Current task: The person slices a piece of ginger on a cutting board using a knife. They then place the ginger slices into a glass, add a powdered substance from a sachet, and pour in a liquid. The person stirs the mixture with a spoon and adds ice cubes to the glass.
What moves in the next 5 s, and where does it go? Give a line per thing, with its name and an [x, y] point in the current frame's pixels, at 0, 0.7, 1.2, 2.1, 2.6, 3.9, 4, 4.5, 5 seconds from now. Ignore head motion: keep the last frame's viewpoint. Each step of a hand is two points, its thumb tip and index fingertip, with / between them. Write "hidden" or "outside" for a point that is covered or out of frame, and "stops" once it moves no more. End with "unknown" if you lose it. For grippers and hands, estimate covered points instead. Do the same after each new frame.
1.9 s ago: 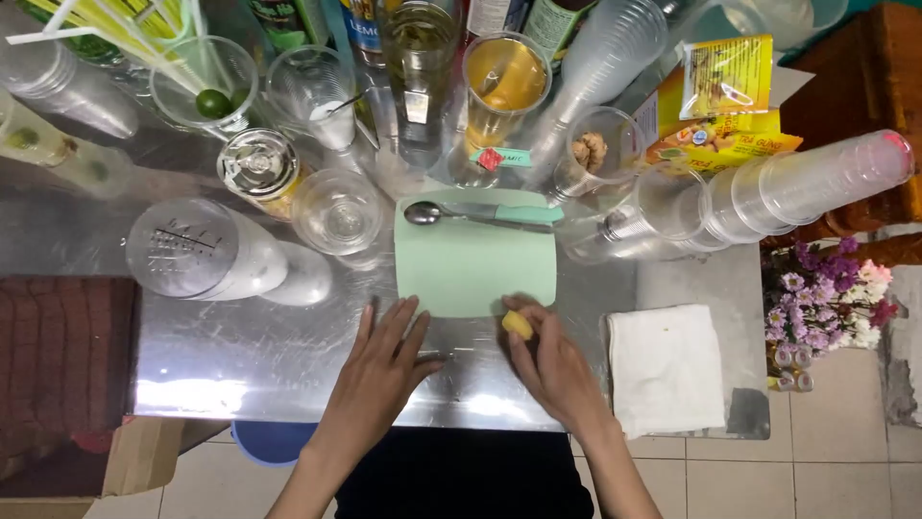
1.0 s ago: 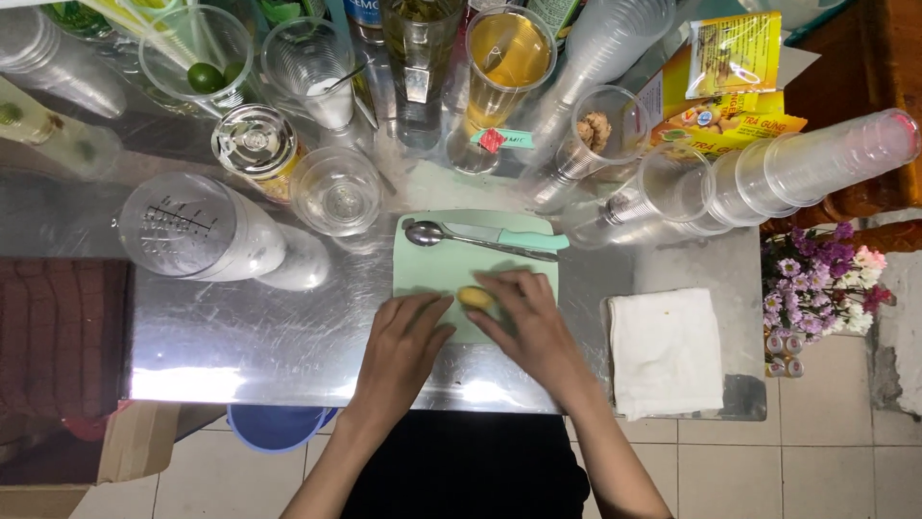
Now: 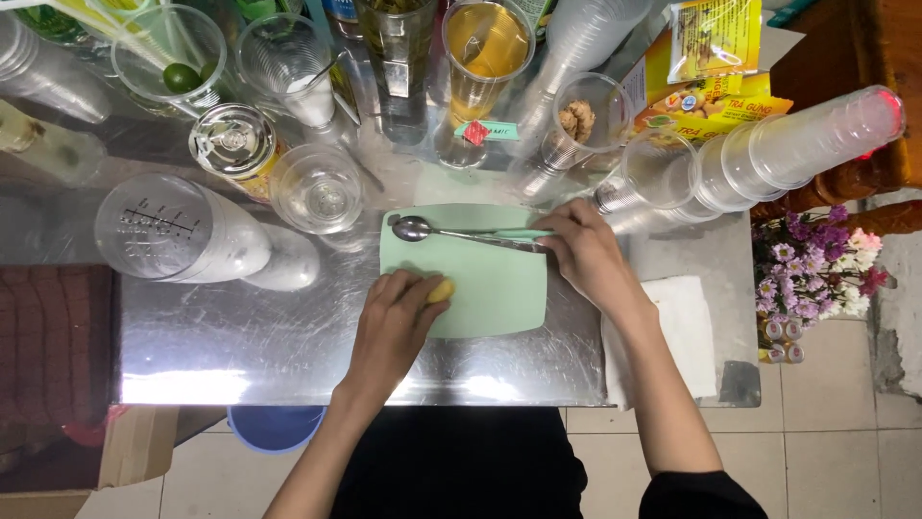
knife with mint green handle: [511, 234] [522, 260] [488, 294] [456, 314] [454, 310] [446, 300] [447, 303] [444, 302] [449, 308]
left hand: [445, 305]/[441, 280] [455, 307]/[464, 274] [450, 309]/[443, 287] [419, 315]/[434, 287] [431, 312]/[434, 284] stops
right hand: [541, 237]/[536, 226] [547, 297]/[520, 282] [508, 337]/[489, 324] [466, 353]/[467, 324] [474, 358]/[463, 320] [489, 356]/[454, 310] [476, 356]/[456, 317] [483, 356]/[453, 308] [469, 356]/[458, 320]

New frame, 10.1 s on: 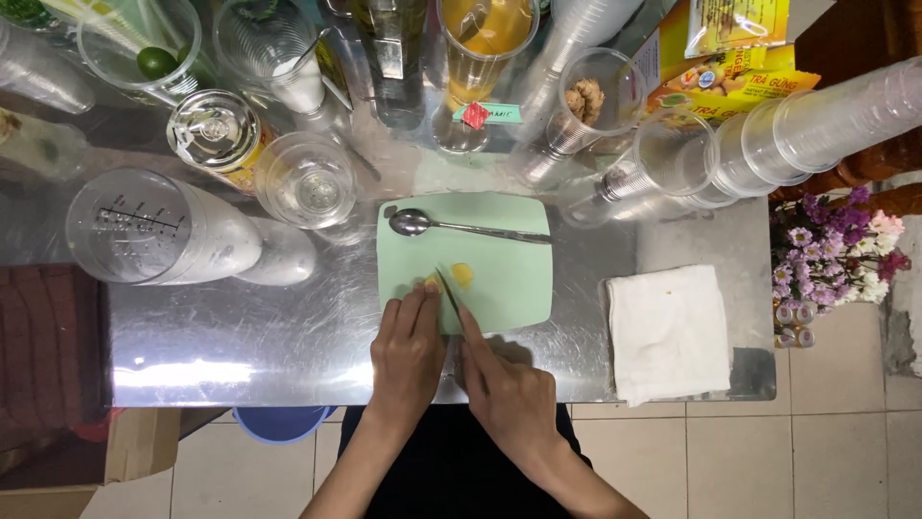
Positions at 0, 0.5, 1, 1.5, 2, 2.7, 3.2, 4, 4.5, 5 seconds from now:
right hand: [469, 351]/[465, 315] [474, 345]/[454, 305] [461, 356]/[456, 318] [459, 342]/[449, 301] [467, 347]/[460, 312] [465, 358]/[455, 323] [469, 357]/[456, 316] [453, 345]/[448, 300] [469, 352]/[471, 314] [465, 363]/[455, 327]

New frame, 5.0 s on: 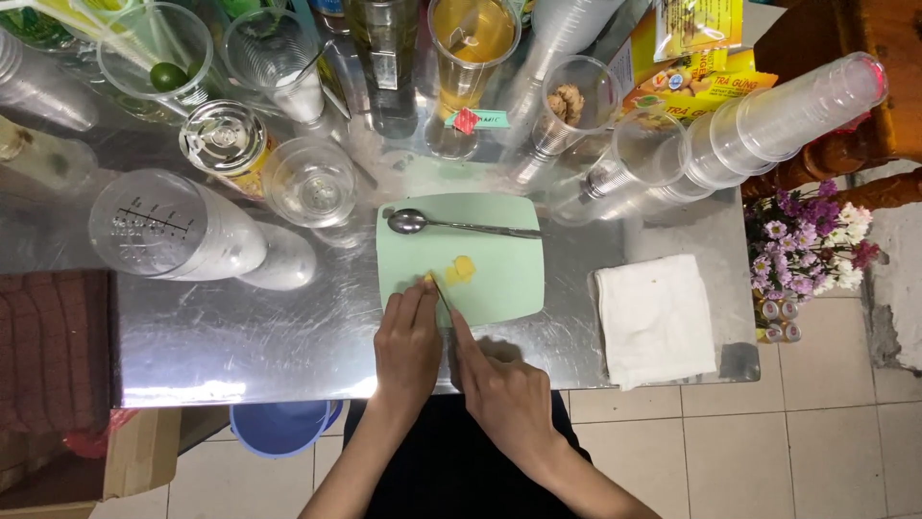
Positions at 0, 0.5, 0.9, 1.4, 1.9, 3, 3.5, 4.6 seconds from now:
knife with mint green handle: [447, 304] [441, 290] [444, 294] [442, 290] [462, 293] [534, 314] [526, 302] [521, 277]
left hand: [426, 303]/[431, 283] [424, 299]/[433, 287] [425, 298]/[430, 284] [427, 292]/[434, 292] [420, 289]/[422, 285] [444, 297]/[452, 293] [465, 299]/[458, 289] [445, 290]/[446, 274]
right hand: [464, 352]/[454, 316] [460, 339]/[450, 297] [463, 345]/[454, 305] [456, 346]/[447, 297] [476, 339]/[469, 302] [548, 336]/[547, 307] [534, 317]/[525, 299] [527, 290]/[529, 272]

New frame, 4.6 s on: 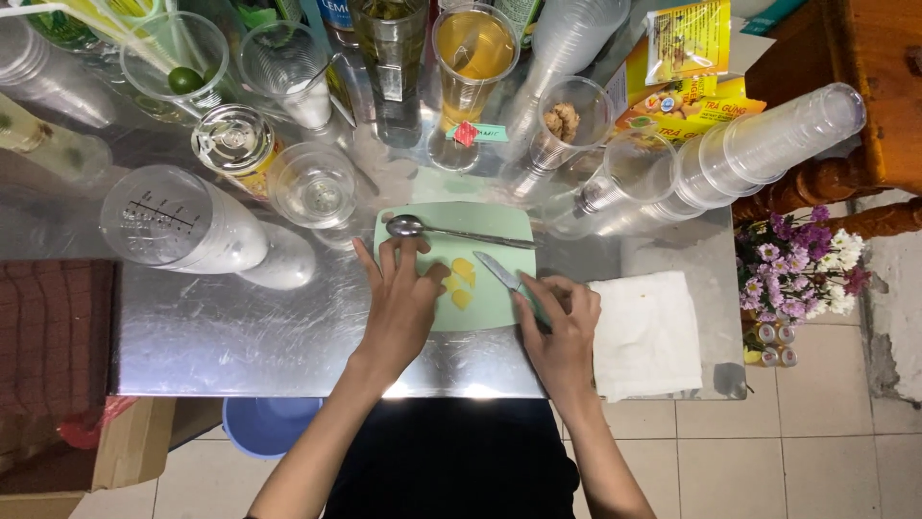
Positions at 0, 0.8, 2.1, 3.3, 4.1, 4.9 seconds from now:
clear measuring shaker cup: [179, 221] [179, 221] [180, 221] [227, 257] stops
thin ginger slice: [452, 281] [448, 277] [190, 197] [266, 262] stops
thin ginger slice: [464, 268] [464, 268] [464, 268] [464, 268] [485, 278] [447, 296]
left hand: [439, 294]/[441, 278] [440, 284]/[439, 279] [222, 259]/[42, 204] [439, 309]/[438, 303] [463, 289]/[465, 275] [443, 309]/[443, 296]
right hand: [518, 297]/[521, 279] [464, 284]/[475, 276] [182, 203]/[178, 188] [464, 281]/[471, 263] [485, 288]/[490, 272] [453, 302]/[457, 287]

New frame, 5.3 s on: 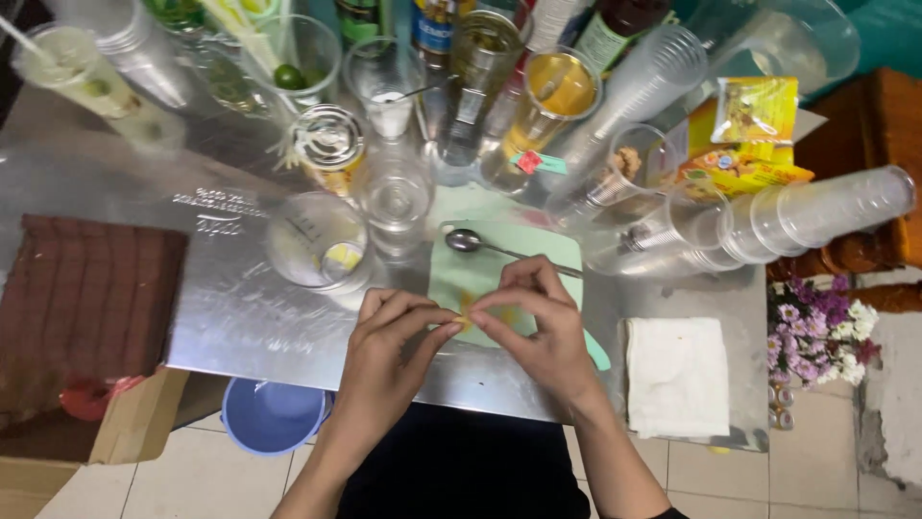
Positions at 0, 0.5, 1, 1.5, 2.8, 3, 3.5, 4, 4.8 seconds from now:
thin ginger slice: hidden [353, 347] [415, 336] [487, 327] [506, 321] [508, 319] [508, 319] [427, 256] hidden
left hand: [456, 331]/[461, 319] [346, 356]/[349, 346] [401, 336]/[412, 330] [482, 331]/[476, 330] [498, 330]/[495, 313] [500, 332]/[495, 318] [498, 331]/[498, 318] [470, 340]/[452, 326] [368, 285]/[237, 223]
right hand: [473, 317]/[473, 307] [345, 240]/[302, 231] [523, 306]/[522, 288] [522, 343]/[527, 331] [505, 334]/[512, 321] [505, 332]/[516, 310] [517, 327]/[520, 324] [433, 266]/[454, 248] [412, 84]/[421, 58]

